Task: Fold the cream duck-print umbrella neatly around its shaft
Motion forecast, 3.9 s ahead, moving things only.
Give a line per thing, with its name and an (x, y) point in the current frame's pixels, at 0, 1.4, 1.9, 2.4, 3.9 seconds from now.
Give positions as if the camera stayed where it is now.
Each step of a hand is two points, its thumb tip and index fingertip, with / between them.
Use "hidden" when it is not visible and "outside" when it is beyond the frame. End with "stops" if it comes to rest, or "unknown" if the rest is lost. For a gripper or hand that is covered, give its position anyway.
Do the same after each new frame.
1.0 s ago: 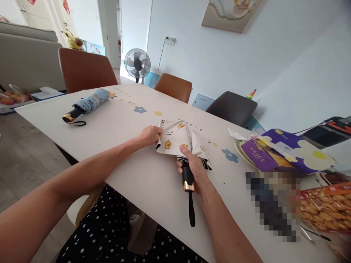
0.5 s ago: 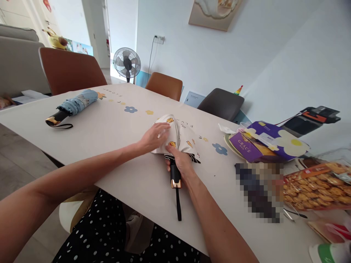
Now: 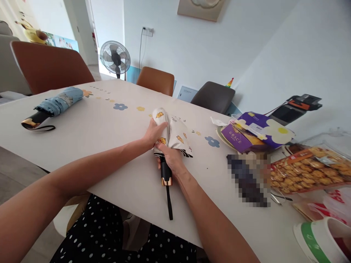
cream duck-print umbrella: (166, 141) (155, 140) (147, 140) (155, 145) (158, 141)
right hand: (157, 145)/(158, 150) (144, 151)/(149, 159) (139, 150)/(141, 154) (146, 146)/(149, 152) (149, 148)/(149, 150)

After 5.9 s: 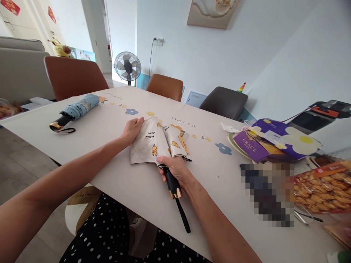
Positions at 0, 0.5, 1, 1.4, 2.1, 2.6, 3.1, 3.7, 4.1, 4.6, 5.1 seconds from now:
cream duck-print umbrella: (162, 150) (164, 147) (173, 145) (170, 145) (171, 149) (167, 146) (169, 145) (168, 153) (170, 152) (167, 149) (169, 146)
left hand: (143, 117)/(137, 126) (146, 122)/(144, 123) (176, 129)/(174, 130) (173, 129)/(172, 131) (171, 131)/(166, 135) (171, 135)/(170, 134) (170, 130)/(171, 135) (190, 143)/(196, 142) (192, 144)/(196, 143) (157, 118)/(162, 120) (135, 131)/(137, 132)
right hand: (157, 159)/(161, 157) (160, 155)/(164, 154) (162, 155)/(165, 155) (160, 151)/(162, 150) (160, 150)/(163, 152) (162, 146)/(159, 151) (162, 144)/(157, 151) (160, 147)/(158, 154) (161, 147)/(158, 154) (157, 152)/(157, 156) (162, 152)/(166, 153)

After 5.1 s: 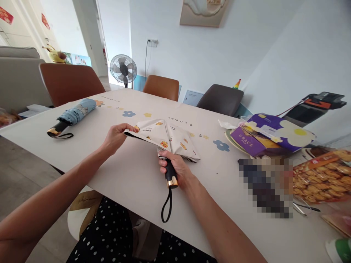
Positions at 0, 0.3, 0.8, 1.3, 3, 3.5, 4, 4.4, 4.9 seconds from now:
cream duck-print umbrella: (166, 146) (169, 145) (169, 144) (175, 145) (166, 149) (173, 148) (174, 146) (177, 144) (178, 141)
left hand: (132, 133)/(134, 134) (132, 137)/(135, 140) (128, 132)/(136, 133) (176, 128)/(171, 122) (157, 118)/(155, 121) (186, 133)/(192, 131) (197, 146)/(197, 148) (178, 115)/(181, 112) (150, 125)/(153, 126)
right hand: (159, 152)/(163, 153) (172, 139)/(165, 148) (163, 151)/(167, 154) (162, 154)/(165, 158) (157, 152)/(160, 156) (163, 146)/(163, 152) (163, 146)/(162, 151) (164, 145)/(165, 151) (177, 139)/(174, 147)

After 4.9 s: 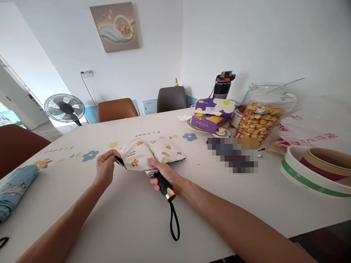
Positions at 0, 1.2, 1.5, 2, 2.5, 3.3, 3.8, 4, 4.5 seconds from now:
cream duck-print umbrella: (151, 159) (150, 162) (149, 163) (148, 161) (149, 161) (143, 168) (149, 162) (150, 161) (152, 162)
left hand: (116, 160)/(119, 159) (124, 146)/(126, 146) (124, 146)/(127, 149) (122, 148)/(125, 150) (120, 146)/(121, 151) unknown
right hand: (148, 159)/(150, 168) (145, 171)/(151, 175) (145, 172)/(151, 176) (147, 169)/(154, 173) (147, 169)/(154, 174) (144, 179)/(153, 180) (147, 170)/(154, 174) (147, 170)/(155, 174) (144, 175)/(148, 180)

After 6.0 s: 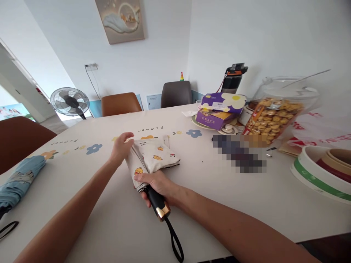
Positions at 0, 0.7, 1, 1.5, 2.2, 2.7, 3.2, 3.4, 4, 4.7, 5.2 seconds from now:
cream duck-print umbrella: (149, 167) (148, 164) (147, 164) (141, 168) (150, 162) (151, 158) (151, 159) (152, 159) (147, 163) (143, 171) (145, 165)
left hand: (132, 141)/(133, 136) (151, 131)/(150, 130) (116, 131)/(116, 130) (105, 146)/(107, 143) (130, 157)/(132, 158) (128, 156)/(128, 154) (129, 164)/(125, 166) (130, 161)/(129, 162) (117, 151)/(116, 151) (115, 149)/(116, 151) (116, 153)/(115, 157)
right hand: (135, 178)/(140, 184) (136, 178)/(141, 185) (135, 177)/(140, 182) (134, 180)/(138, 181) (141, 174)/(146, 173) (142, 169)/(147, 170) (147, 160)/(152, 167) (145, 166)/(151, 170) (142, 175)/(152, 177) (139, 186)/(146, 182) (142, 176)/(148, 179)

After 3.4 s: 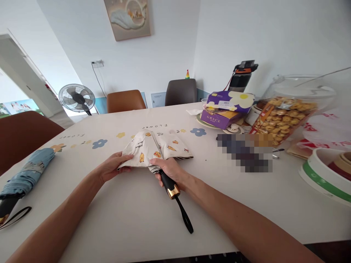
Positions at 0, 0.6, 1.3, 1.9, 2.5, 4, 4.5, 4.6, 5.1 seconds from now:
cream duck-print umbrella: (156, 156) (152, 159) (147, 166) (149, 161) (152, 161) (158, 151) stops
left hand: (135, 156)/(134, 157) (123, 147)/(121, 146) (120, 145)/(121, 147) (121, 148)/(121, 152) (127, 149)/(125, 152) (146, 137)/(146, 143) (151, 134)/(160, 139) stops
right hand: (150, 162)/(155, 166) (146, 170)/(156, 173) (143, 180)/(150, 177) (146, 171)/(152, 174) (145, 171)/(152, 173) (150, 164)/(154, 168) (151, 163)/(154, 169) (150, 162)/(153, 170) (150, 160)/(152, 165)

